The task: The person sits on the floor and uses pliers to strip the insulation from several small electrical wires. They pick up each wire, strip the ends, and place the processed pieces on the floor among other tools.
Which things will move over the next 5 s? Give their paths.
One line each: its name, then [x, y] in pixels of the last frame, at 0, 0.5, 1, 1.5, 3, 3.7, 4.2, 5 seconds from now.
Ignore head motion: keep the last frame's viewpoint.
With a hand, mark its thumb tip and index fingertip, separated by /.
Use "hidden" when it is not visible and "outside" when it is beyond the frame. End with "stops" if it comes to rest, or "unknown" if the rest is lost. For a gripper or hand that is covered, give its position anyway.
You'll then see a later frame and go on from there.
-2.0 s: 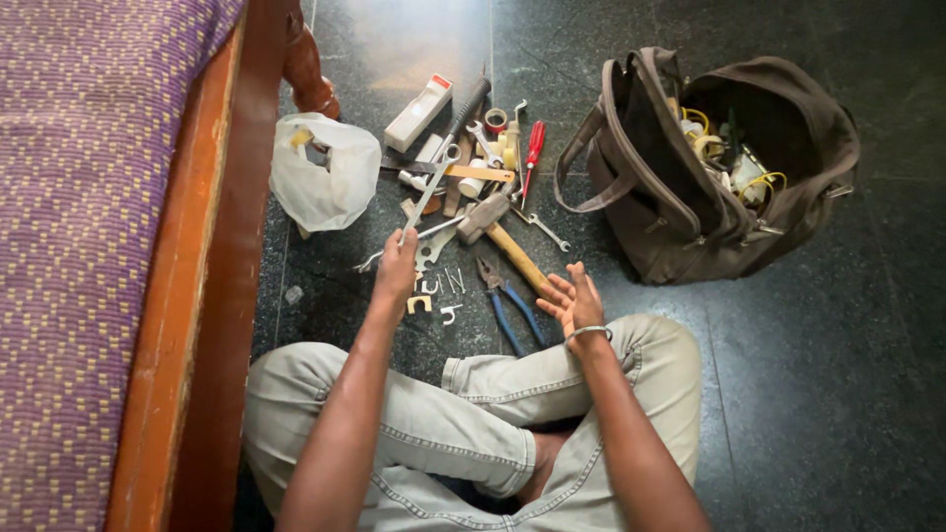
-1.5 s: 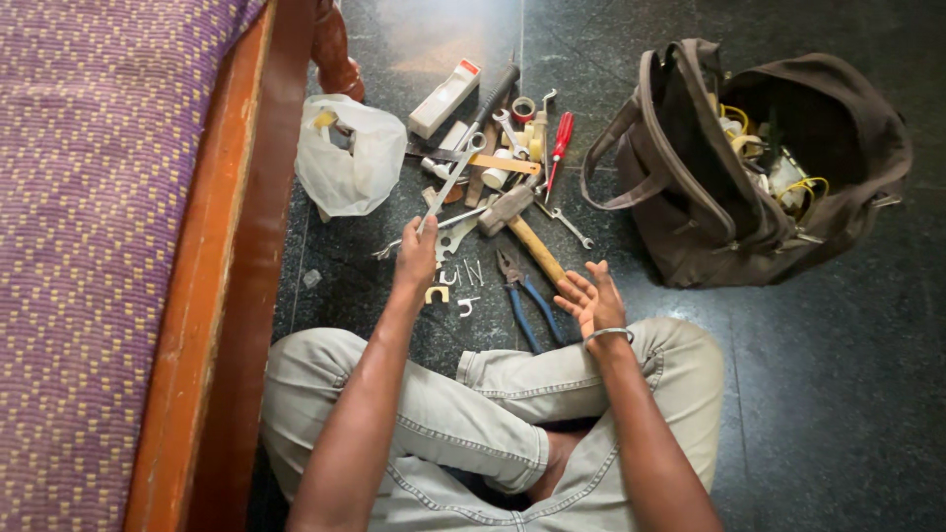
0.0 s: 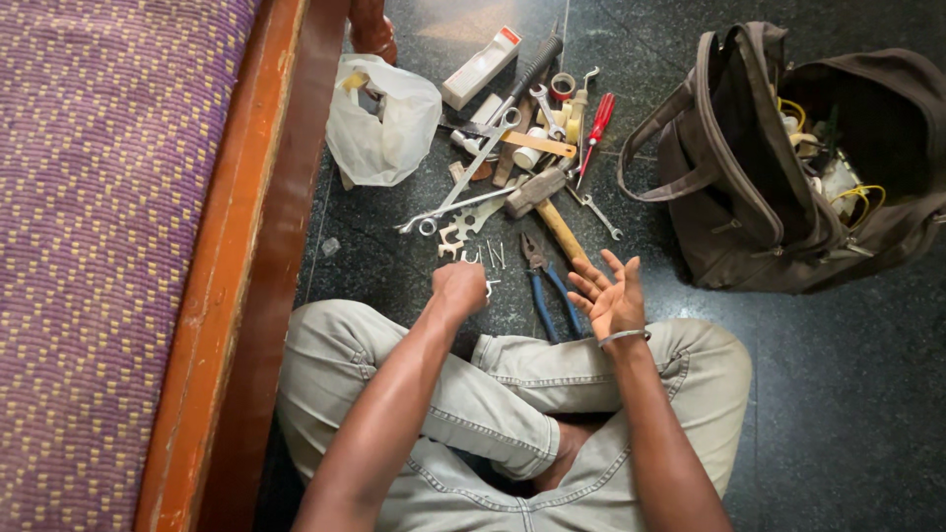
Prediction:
blue-handled pliers: [542, 281] [542, 281] [541, 277] [537, 277] [556, 267] [552, 272] [557, 267] [521, 285]
small white cable clip: [489, 287] hidden hidden hidden [497, 217] [494, 221] [490, 210] [502, 214]
small steel nail: [495, 282] hidden hidden hidden [509, 221] [504, 232] stops
left hand: [479, 297]/[474, 288] [478, 290]/[479, 291] [499, 265]/[490, 264] [498, 244]/[488, 248] [495, 211]/[499, 214] [496, 224]/[491, 216] [493, 214]/[491, 214] [498, 218]/[502, 215]
right hand: [640, 261]/[603, 250] [595, 263]/[579, 259] [545, 288]/[553, 277] [535, 303]/[551, 281] [542, 290]/[544, 289] [547, 304]/[544, 287] [551, 303]/[550, 282] [529, 329]/[520, 309]

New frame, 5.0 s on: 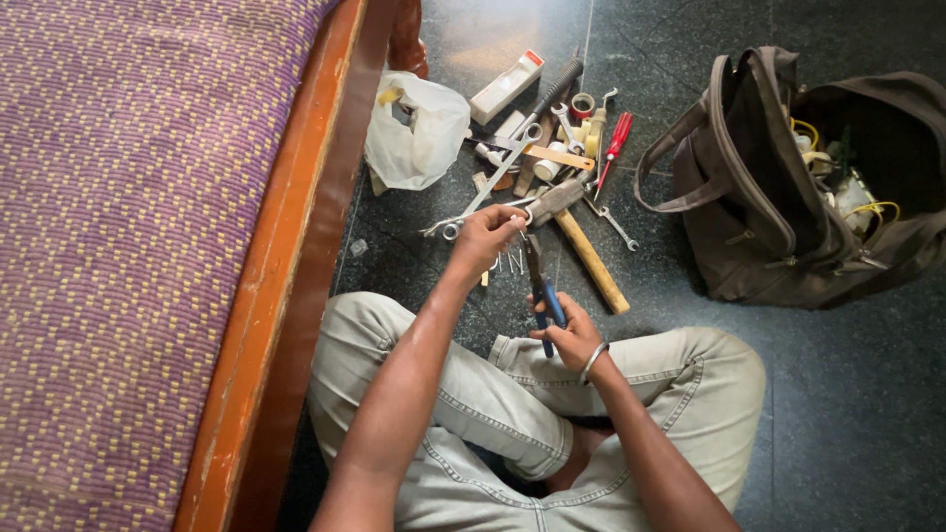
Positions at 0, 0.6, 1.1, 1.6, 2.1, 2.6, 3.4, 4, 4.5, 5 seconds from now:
blue-handled pliers: [541, 288] [539, 291] [539, 292] [539, 292] [540, 290] [541, 291] [538, 289] [536, 301] [564, 289] [564, 283]
small white cable clip: [525, 217] [529, 222] [529, 224] [530, 220] [532, 212] [533, 218] [529, 213] [515, 210] [504, 207] hidden
small steel nail: [523, 232] [523, 235] hidden hidden hidden hidden hidden [511, 238] [549, 230] [548, 228]
left hand: [521, 222]/[525, 219] [522, 222]/[529, 221] [520, 219]/[530, 220] [523, 219]/[534, 229] [525, 214]/[535, 222] [525, 217]/[537, 228] [524, 212]/[532, 225] [459, 173]/[480, 192] [503, 205]/[504, 212] [496, 260]/[498, 252]
right hand: [547, 330]/[539, 310] [547, 331]/[537, 313] [542, 325]/[539, 312] [541, 308]/[534, 307] [541, 307]/[535, 304] [539, 308]/[533, 302] [542, 295]/[531, 304] [556, 306]/[547, 321] [570, 298]/[561, 311] [555, 303]/[557, 307]

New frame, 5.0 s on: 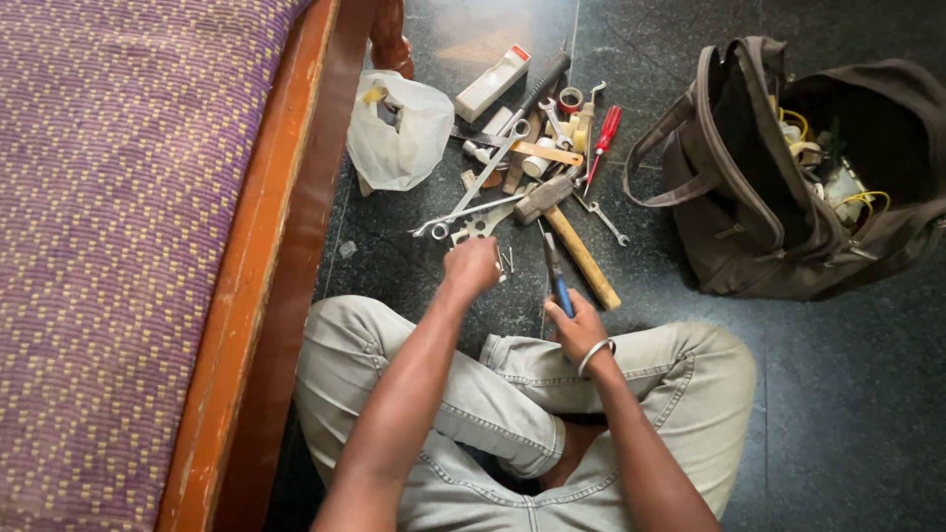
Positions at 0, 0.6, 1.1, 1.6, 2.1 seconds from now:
blue-handled pliers: [557, 284] [532, 285] [533, 287] [535, 287] [547, 280]
small steel nail: [541, 228] [504, 247] [503, 253] [503, 253] hidden
left hand: [488, 261]/[491, 253] [492, 281]/[494, 278] [488, 284]/[492, 278] [488, 272]/[492, 268] [491, 264]/[496, 255]
right hand: [548, 304]/[550, 308] [539, 317]/[544, 298] [538, 320]/[541, 300] [542, 323]/[542, 293] [548, 309]/[555, 288]

